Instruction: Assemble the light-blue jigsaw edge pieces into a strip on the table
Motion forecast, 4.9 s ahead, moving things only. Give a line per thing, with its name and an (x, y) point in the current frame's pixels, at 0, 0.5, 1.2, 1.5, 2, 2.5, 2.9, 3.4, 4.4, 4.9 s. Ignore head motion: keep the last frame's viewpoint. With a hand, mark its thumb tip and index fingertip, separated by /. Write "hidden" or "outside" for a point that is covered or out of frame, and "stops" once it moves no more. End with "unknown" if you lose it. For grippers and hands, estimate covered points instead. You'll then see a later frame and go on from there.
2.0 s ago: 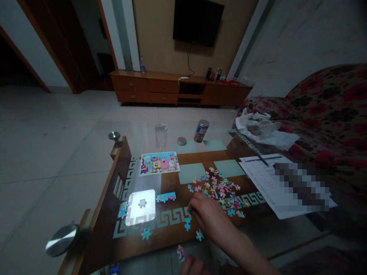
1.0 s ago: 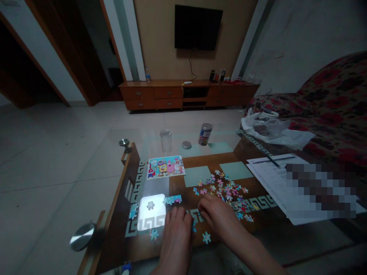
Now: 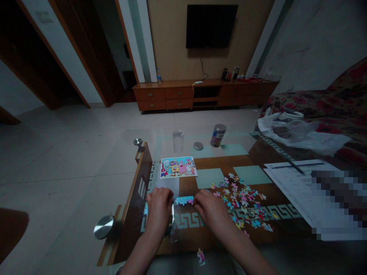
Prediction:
small light-blue jigsaw piece: (172, 201) (170, 202) (171, 204) (172, 204) (173, 204) hidden hidden hidden (163, 204) (163, 204)
left hand: (170, 198)/(174, 199) (169, 204)/(172, 200) (170, 207)/(176, 203) (170, 207)/(176, 203) (171, 207)/(175, 203) (170, 207)/(175, 203) (168, 208)/(174, 204) (169, 207)/(176, 204) (188, 234)/(191, 228) (196, 247)/(190, 221)
right hand: (200, 204)/(195, 206) (196, 201)/(191, 193) (192, 203)/(188, 200) (191, 202)/(188, 200) (189, 204)/(186, 200) (184, 207)/(182, 200) (184, 207)/(182, 202) (185, 207)/(181, 201) (186, 203)/(182, 200) (198, 199)/(191, 191)

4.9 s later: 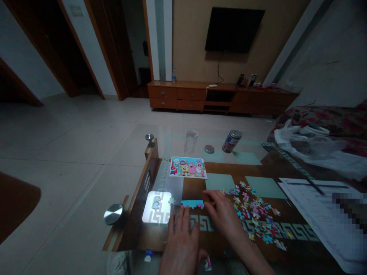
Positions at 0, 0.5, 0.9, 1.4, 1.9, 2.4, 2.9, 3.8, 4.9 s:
light-blue jigsaw strip: (192, 204) (192, 204) (192, 204) (192, 204) (189, 203) (184, 202) stops
left hand: (201, 251)/(196, 224) (194, 239)/(193, 219) (194, 238)/(194, 214) (205, 249)/(197, 222) (172, 213)/(177, 201) (167, 204)/(173, 203) (170, 202)/(174, 203) (167, 204)/(173, 204) (171, 199)/(175, 200)
right hand: (208, 203)/(201, 194) (204, 204)/(198, 197) (202, 204)/(196, 199) (205, 204)/(200, 196) (198, 206)/(192, 199) (191, 205)/(185, 201) stops

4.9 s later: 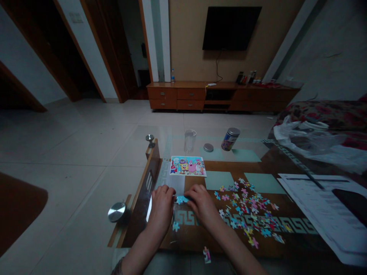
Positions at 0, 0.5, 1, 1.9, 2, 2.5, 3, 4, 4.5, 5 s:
small light-blue jigsaw piece: (175, 199) hidden hidden (166, 201) stops
left hand: (171, 197)/(175, 198) (171, 202)/(176, 201) (172, 200)/(177, 202) (152, 206)/(157, 197) (152, 206)/(157, 197) (150, 206)/(157, 198) (157, 207)/(163, 201) (155, 209)/(161, 203) (166, 214)/(173, 205) (192, 238)/(185, 210)
right hand: (189, 202)/(184, 198) (199, 201)/(194, 197) (197, 201)/(192, 200) (197, 202)/(191, 197) (196, 202)/(191, 197) (195, 201)/(190, 199) (194, 201)/(189, 200) stops

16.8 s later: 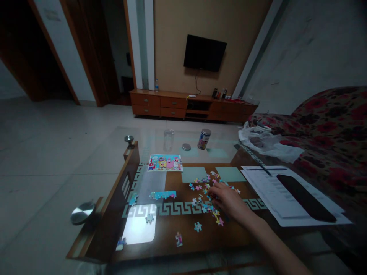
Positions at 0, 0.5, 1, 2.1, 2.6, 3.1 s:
small light-blue jigsaw piece: hidden (209, 189) (196, 194) (141, 191) stops
right hand: (217, 199)/(210, 199) (216, 198)/(210, 198) (200, 194)/(198, 195) (163, 187)/(159, 186) (167, 184)/(163, 185) (171, 184)/(166, 186)

